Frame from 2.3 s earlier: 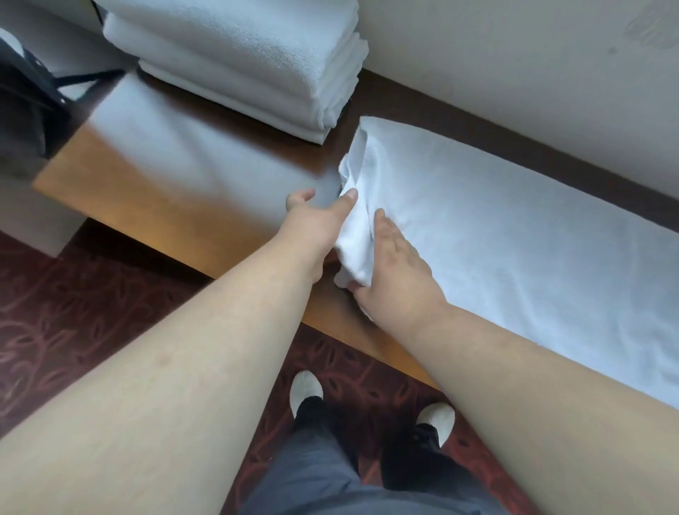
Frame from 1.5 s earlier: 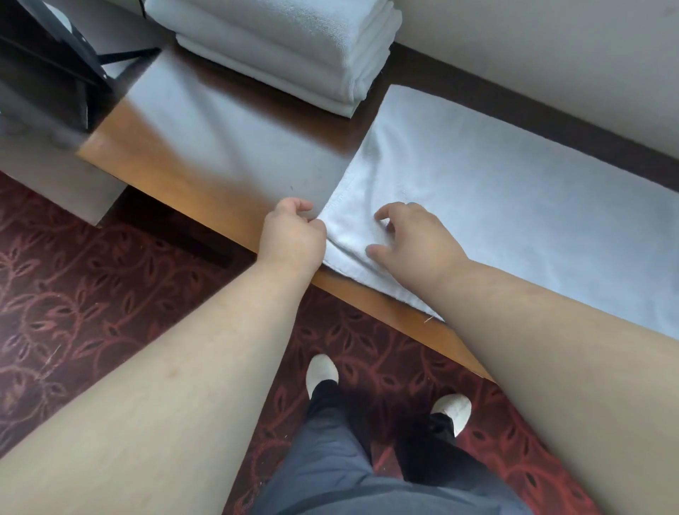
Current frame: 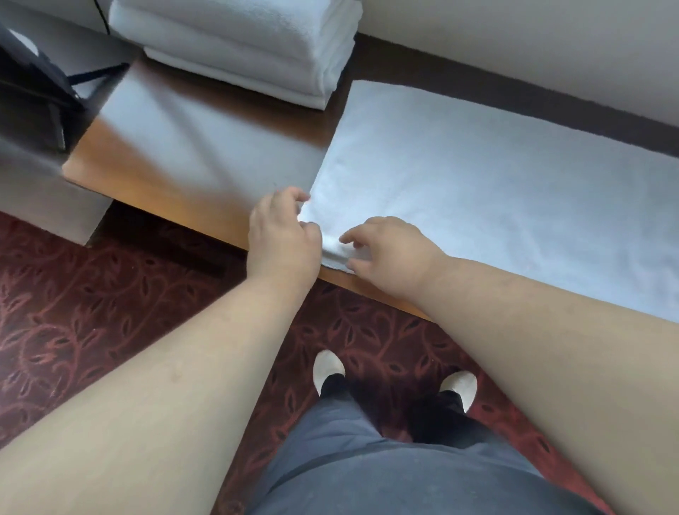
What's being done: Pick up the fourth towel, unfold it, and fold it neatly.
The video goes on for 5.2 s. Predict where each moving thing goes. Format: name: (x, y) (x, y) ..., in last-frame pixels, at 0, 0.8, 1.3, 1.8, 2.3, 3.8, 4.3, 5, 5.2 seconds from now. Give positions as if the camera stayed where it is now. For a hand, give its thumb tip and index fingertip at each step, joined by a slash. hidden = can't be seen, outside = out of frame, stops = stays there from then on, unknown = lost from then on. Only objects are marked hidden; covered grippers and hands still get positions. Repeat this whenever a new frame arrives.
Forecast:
white towel: (515, 196) (568, 246) (555, 248) (586, 264) (631, 269) (631, 307) (654, 290) (629, 225) (547, 194)
left hand: (301, 222)/(303, 197) (354, 263)/(376, 262) (455, 296)/(456, 282) (639, 360)/(646, 351) outside outside outside (532, 75)/(573, 47) (459, 51)/(490, 32)
right hand: (349, 256)/(342, 237) (566, 322)/(549, 300) (659, 364)/(648, 337) outside outside outside outside (580, 285)/(597, 302) (464, 237)/(465, 233)

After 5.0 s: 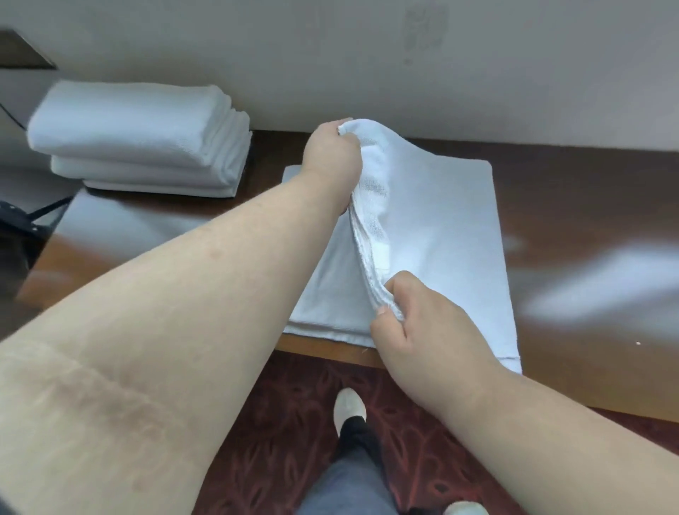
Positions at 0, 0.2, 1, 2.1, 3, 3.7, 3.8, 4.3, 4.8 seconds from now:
white towel: (430, 250) (375, 237) (364, 249) (424, 247) (420, 244) (423, 234) (429, 228) (427, 236) (430, 251)
left hand: (342, 152)/(365, 127) (293, 144)/(315, 125) (357, 239)/(351, 221) (438, 326)/(425, 287) (411, 220)/(407, 188) (405, 201)/(383, 159) (405, 200)/(396, 160) (376, 322)/(358, 266) (326, 320)/(353, 291)
right hand: (384, 311)/(398, 323) (294, 293)/(299, 288) (390, 215)/(374, 206) (457, 340)/(444, 299) (435, 225)/(445, 190) (471, 185)/(501, 155) (467, 199)/(484, 164) (474, 332)/(502, 272) (541, 356)/(526, 334)

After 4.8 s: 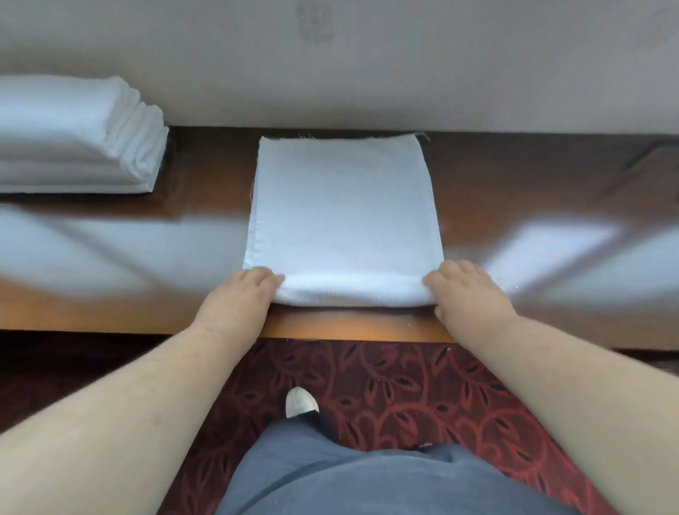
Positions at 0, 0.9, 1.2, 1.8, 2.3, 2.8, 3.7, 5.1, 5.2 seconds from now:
white towel: (345, 221) (365, 198) (351, 193) (354, 182) (355, 192) (354, 194) (363, 202) (258, 86) (218, 76)
left hand: (252, 295)/(278, 266) (264, 181)/(261, 177) (257, 168)/(260, 177) (315, 162)/(301, 129) (345, 199)/(328, 174) (329, 184)/(313, 156) (308, 180)/(298, 206) (132, 73)/(143, 109) (83, 54)/(102, 95)
right hand: (446, 304)/(433, 287) (470, 161)/(466, 157) (435, 138)/(433, 137) (412, 145)/(425, 122) (380, 197)/(396, 165) (392, 182)/(412, 158) (438, 175)/(426, 194) (383, 21)/(362, 43) (340, 17)/(322, 40)

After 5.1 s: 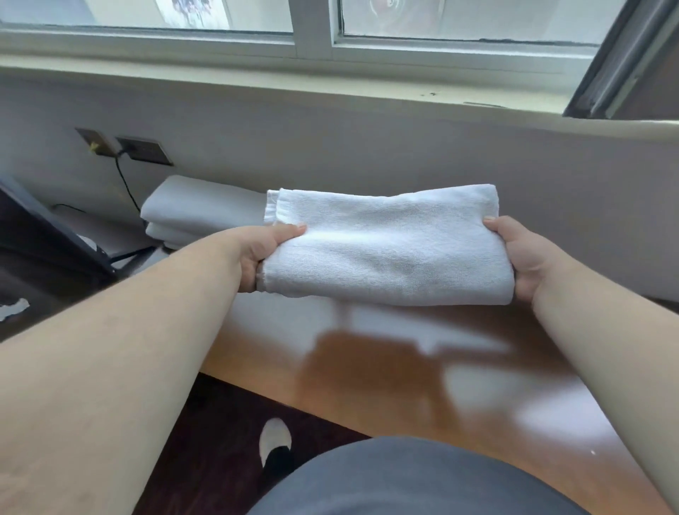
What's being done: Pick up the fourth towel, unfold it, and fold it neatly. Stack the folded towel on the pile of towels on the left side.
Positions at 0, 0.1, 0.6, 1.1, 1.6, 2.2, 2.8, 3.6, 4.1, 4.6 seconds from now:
white towel: (384, 246) (351, 231) (200, 150) (176, 152) (187, 174) (194, 180) stops
left hand: (311, 232)/(306, 245) (287, 216)/(284, 232) (165, 136)/(175, 156) (151, 143)/(157, 159) (166, 159)/(172, 178) (173, 170)/(159, 175) (199, 183)/(203, 170) (181, 168)/(179, 163) (209, 189)/(209, 173) (221, 157)/(224, 148)
right hand: (483, 221)/(464, 230) (451, 212)/(434, 221) (308, 155)/(302, 163) (265, 157)/(262, 169) (262, 185)/(259, 195) (255, 184)/(272, 202) (221, 192)/(253, 177) (270, 188)/(277, 175) (224, 183)/(246, 170) (299, 161)/(329, 163)

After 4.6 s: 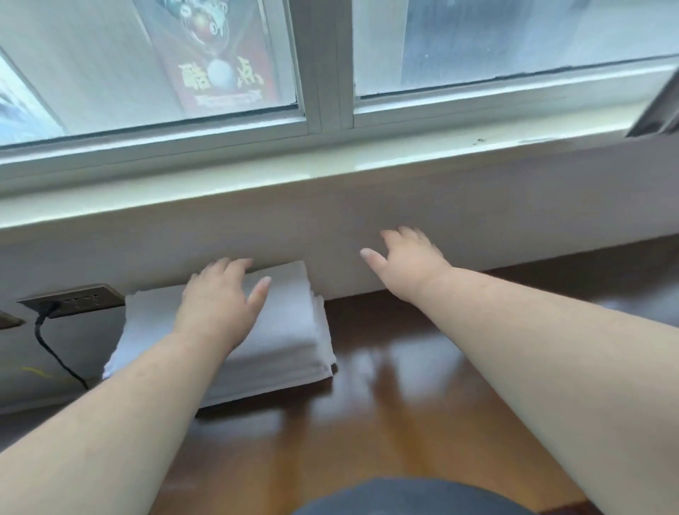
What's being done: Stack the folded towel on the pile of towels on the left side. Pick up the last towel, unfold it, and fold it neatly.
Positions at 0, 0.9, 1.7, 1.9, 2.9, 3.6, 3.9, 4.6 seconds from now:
left hand: (263, 278)/(246, 261) outside outside outside outside outside outside outside
right hand: (365, 247)/(384, 234) outside outside outside outside outside outside outside

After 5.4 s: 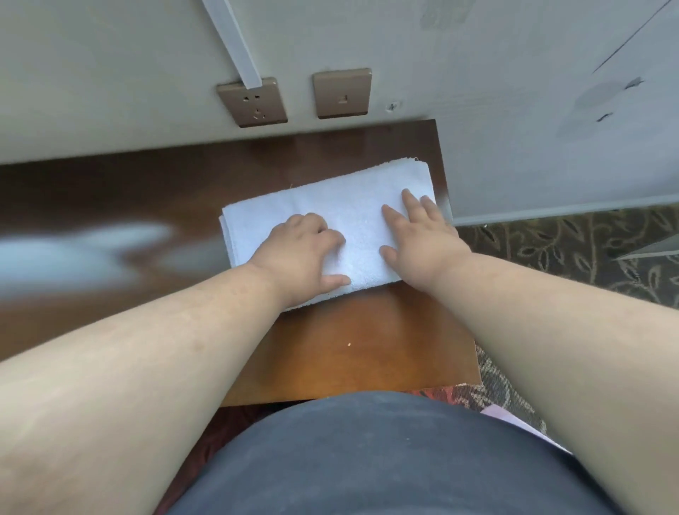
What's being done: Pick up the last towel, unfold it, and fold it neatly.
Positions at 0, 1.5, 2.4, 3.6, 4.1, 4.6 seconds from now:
white towel: (334, 228) (329, 232) (271, 216) hidden hidden outside
left hand: (347, 277)/(340, 240) (263, 267)/(275, 286) (174, 255)/(167, 248) unknown
right hand: (383, 244)/(387, 201) (389, 257)/(393, 267) (344, 226)/(348, 195) unknown

